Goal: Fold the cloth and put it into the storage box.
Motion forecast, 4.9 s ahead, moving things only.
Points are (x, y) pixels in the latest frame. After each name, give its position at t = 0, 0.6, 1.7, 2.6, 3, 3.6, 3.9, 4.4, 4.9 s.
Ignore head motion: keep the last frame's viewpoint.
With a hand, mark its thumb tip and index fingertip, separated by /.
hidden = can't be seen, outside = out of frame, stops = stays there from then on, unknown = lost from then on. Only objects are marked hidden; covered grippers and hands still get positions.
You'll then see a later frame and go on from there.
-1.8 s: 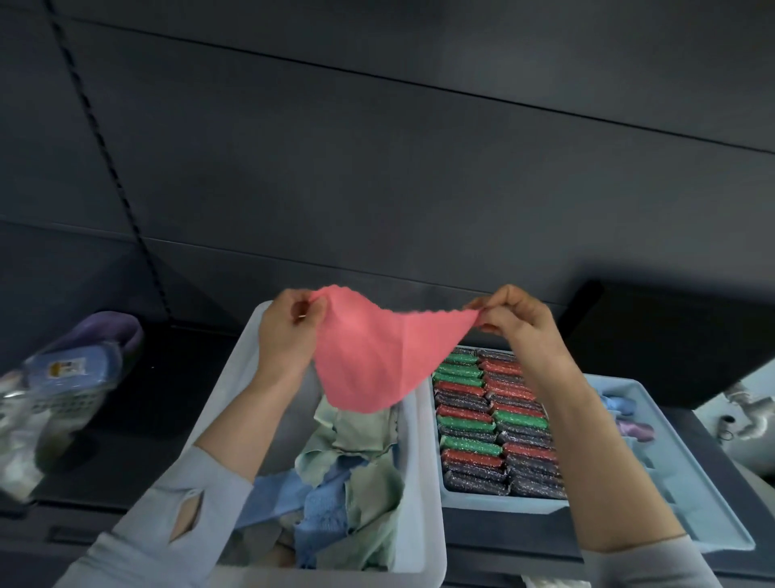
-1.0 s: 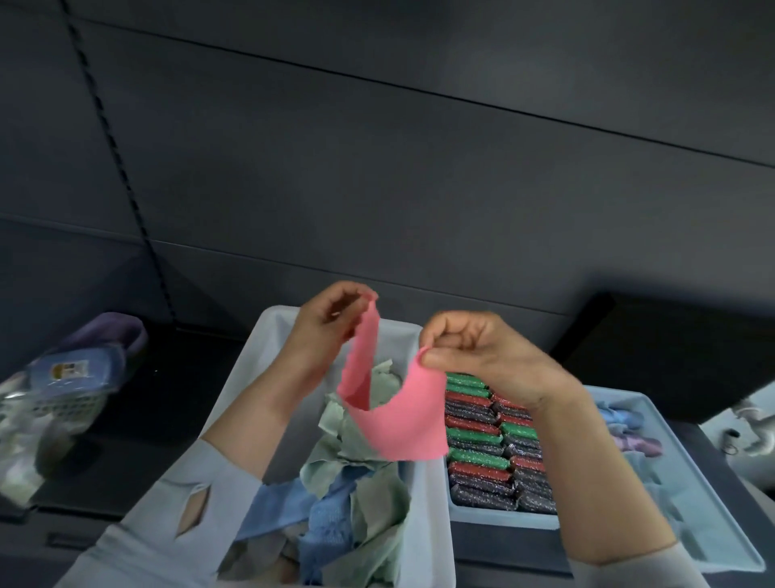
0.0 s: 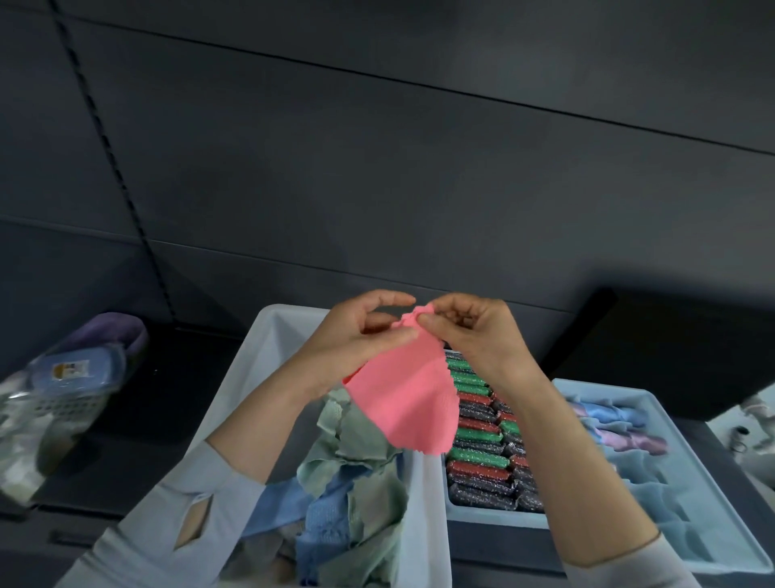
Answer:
pink cloth: (409, 386) (401, 352) (409, 347) (421, 346) (426, 367) (416, 353) (402, 366) (410, 385) (445, 418)
left hand: (415, 331)/(418, 303) (371, 290)/(378, 285) (411, 304)/(399, 280) (403, 348)/(405, 338) (419, 346)/(408, 324) (396, 360)/(407, 352) (395, 356)/(396, 359) (392, 340)/(407, 357) (435, 409)/(443, 387)
right hand: (420, 320)/(419, 317) (442, 295)/(448, 303) (426, 290)/(412, 287) (435, 344)/(425, 333) (452, 330)/(429, 336) (434, 335)/(420, 346) (415, 352)/(406, 353) (444, 375)/(405, 364) (461, 424)/(457, 395)

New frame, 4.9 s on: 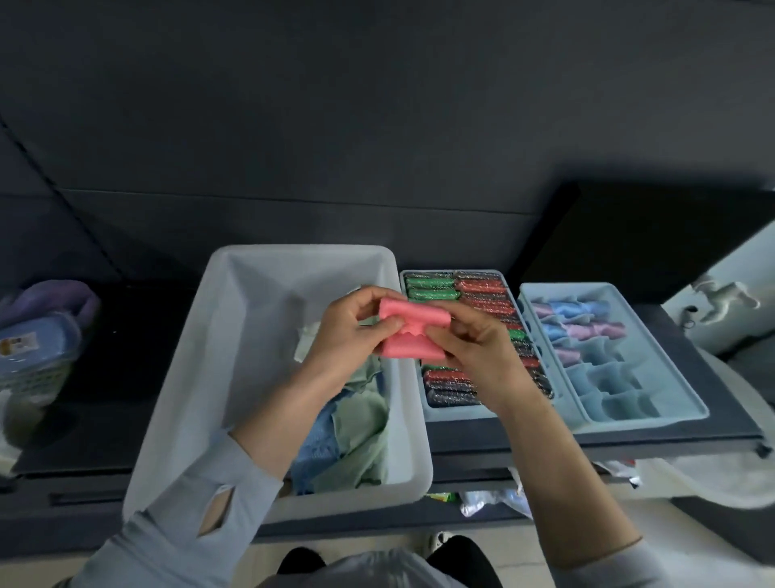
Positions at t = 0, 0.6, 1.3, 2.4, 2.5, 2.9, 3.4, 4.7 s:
pink cloth: (413, 330) (586, 377) (581, 353) (594, 354) stops
light green cloth: (360, 439) (360, 439) (360, 439) (360, 439) (360, 439) (356, 447) (332, 335) (321, 325)
left hand: (402, 322)/(406, 299) (574, 379)/(582, 355) (568, 375)/(563, 349) (480, 345)/(480, 323) (406, 347)/(407, 333) (285, 409)/(291, 398) (334, 322)/(319, 326) (300, 284)/(320, 290)
right hand: (428, 332)/(422, 305) (602, 383)/(582, 374) (596, 359)/(585, 344) (548, 321)/(535, 317) (495, 321)/(483, 314) (363, 395)/(349, 386) (349, 279)/(354, 277) (352, 260)/(356, 256)

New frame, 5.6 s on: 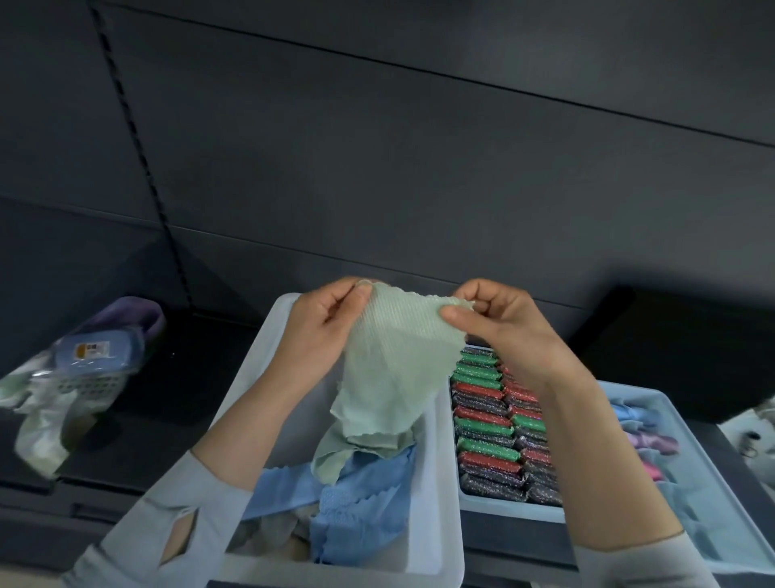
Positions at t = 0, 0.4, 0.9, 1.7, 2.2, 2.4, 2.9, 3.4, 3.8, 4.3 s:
light green cloth: (397, 360) (397, 347) (407, 335) (411, 386) (413, 365) (405, 352) (409, 355) (406, 376) (395, 373) (471, 399)
left hand: (367, 285)/(384, 299) (397, 281)/(388, 313) (416, 305)/(417, 301) (397, 360)/(400, 351) (392, 322)/(404, 317) (401, 337)/(400, 328) (384, 316)/(407, 342) (387, 348)/(403, 337) (389, 357)/(392, 354) (446, 387)/(448, 374)
right hand: (438, 312)/(447, 315) (415, 284)/(428, 294) (412, 288)/(402, 289) (412, 347)/(407, 351) (436, 336)/(424, 345) (436, 341)/(416, 326) (413, 339)/(428, 354) (430, 354)/(415, 354) (427, 350)/(413, 325) (484, 408)/(456, 383)

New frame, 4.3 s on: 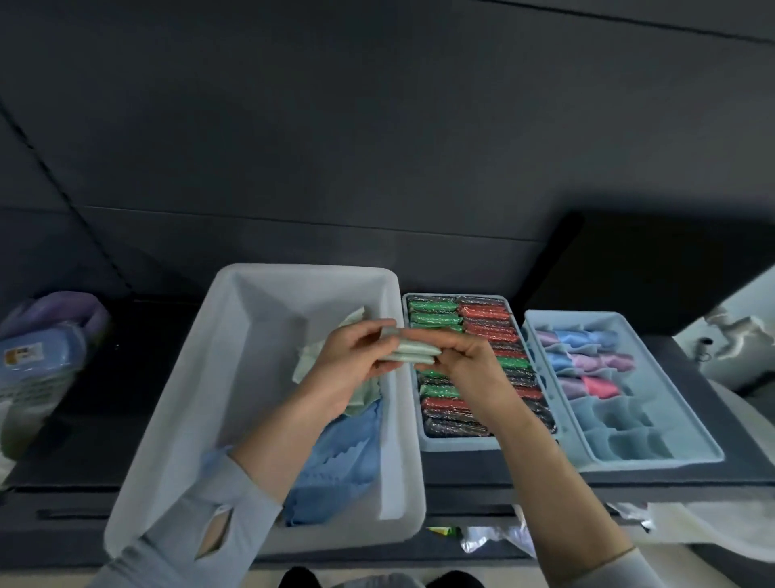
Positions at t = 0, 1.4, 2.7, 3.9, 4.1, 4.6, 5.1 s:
light green cloth: (409, 347) (632, 382) (627, 391) stops
light green cloth: (327, 358) (327, 358) (326, 362) (348, 312) (350, 292) (344, 319) (317, 346)
left hand: (395, 339)/(398, 325) (574, 393)/(595, 371) (286, 413)/(281, 406) (273, 272)/(270, 273) (265, 257)/(263, 262) (247, 270)/(251, 262) (296, 268)/(306, 263)
right hand: (435, 354)/(404, 333) (651, 414)/(635, 400) (318, 392)/(313, 391) (406, 223)/(404, 243) (413, 222)/(405, 238) (407, 236)/(400, 257) (323, 297)/(319, 285)

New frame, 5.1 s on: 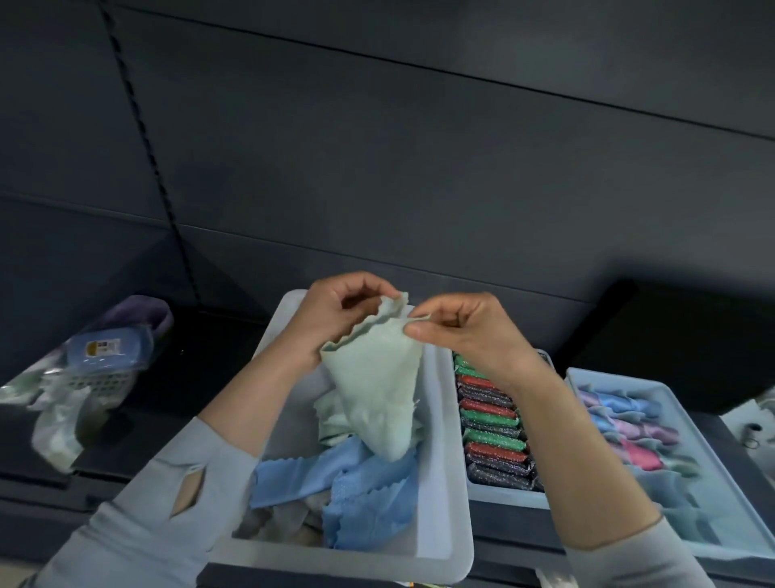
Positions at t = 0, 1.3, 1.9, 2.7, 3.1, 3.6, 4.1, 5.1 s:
light green cloth: (380, 376) (390, 347) (404, 347) (419, 335) (409, 327) (417, 384) (432, 342) (407, 343)
left hand: (381, 303)/(394, 299) (393, 292)/(392, 285) (375, 293)/(373, 290) (434, 307)/(417, 290) (411, 290)/(404, 269) (407, 356)/(407, 354) (411, 306)/(421, 306) (407, 333)/(408, 319)
right hand: (409, 331)/(406, 320) (432, 304)/(437, 301) (438, 302)/(443, 306) (425, 277)/(424, 287) (419, 331)/(414, 311) (419, 348)/(418, 354) (453, 312)/(436, 319) (424, 335)/(414, 322)

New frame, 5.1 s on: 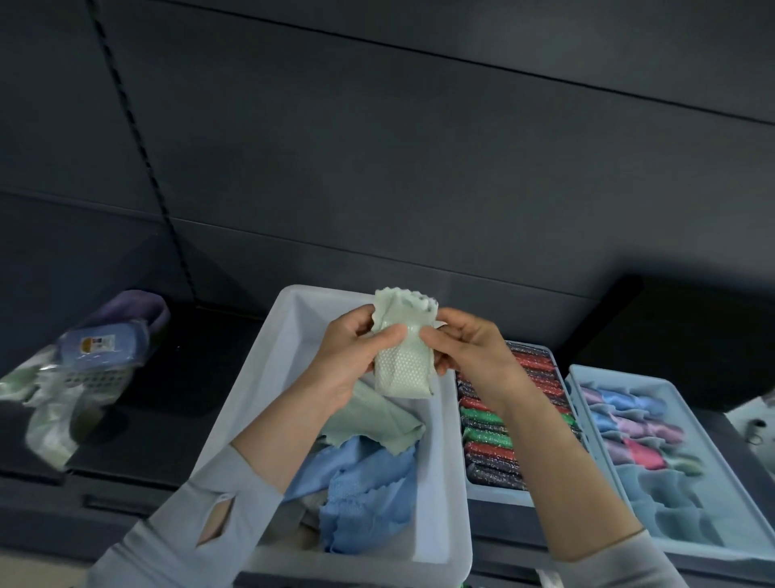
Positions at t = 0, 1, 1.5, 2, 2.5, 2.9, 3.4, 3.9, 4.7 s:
light green cloth: (404, 343) (462, 402) (629, 456) (654, 484) (621, 485) (634, 486) (634, 486) (634, 486) hidden
light green cloth: (373, 419) (373, 419) (373, 419) (373, 419) (373, 419) (373, 419) (349, 409) (378, 395) (429, 337)
left hand: (405, 331)/(406, 318) (428, 384)/(450, 380) (604, 450)/(613, 431) (607, 486)/(596, 464) (609, 485)/(597, 469) (571, 462)/(574, 433) (321, 459)/(324, 435) (375, 363)/(371, 348) (337, 332)/(324, 343)
right hand: (422, 334)/(412, 320) (472, 404)/(461, 384) (634, 457)/(616, 448) (657, 493)/(648, 474) (626, 486)/(609, 466) (628, 458)/(619, 457) (379, 434)/(366, 412) (388, 346)/(389, 357) (479, 272)/(471, 271)

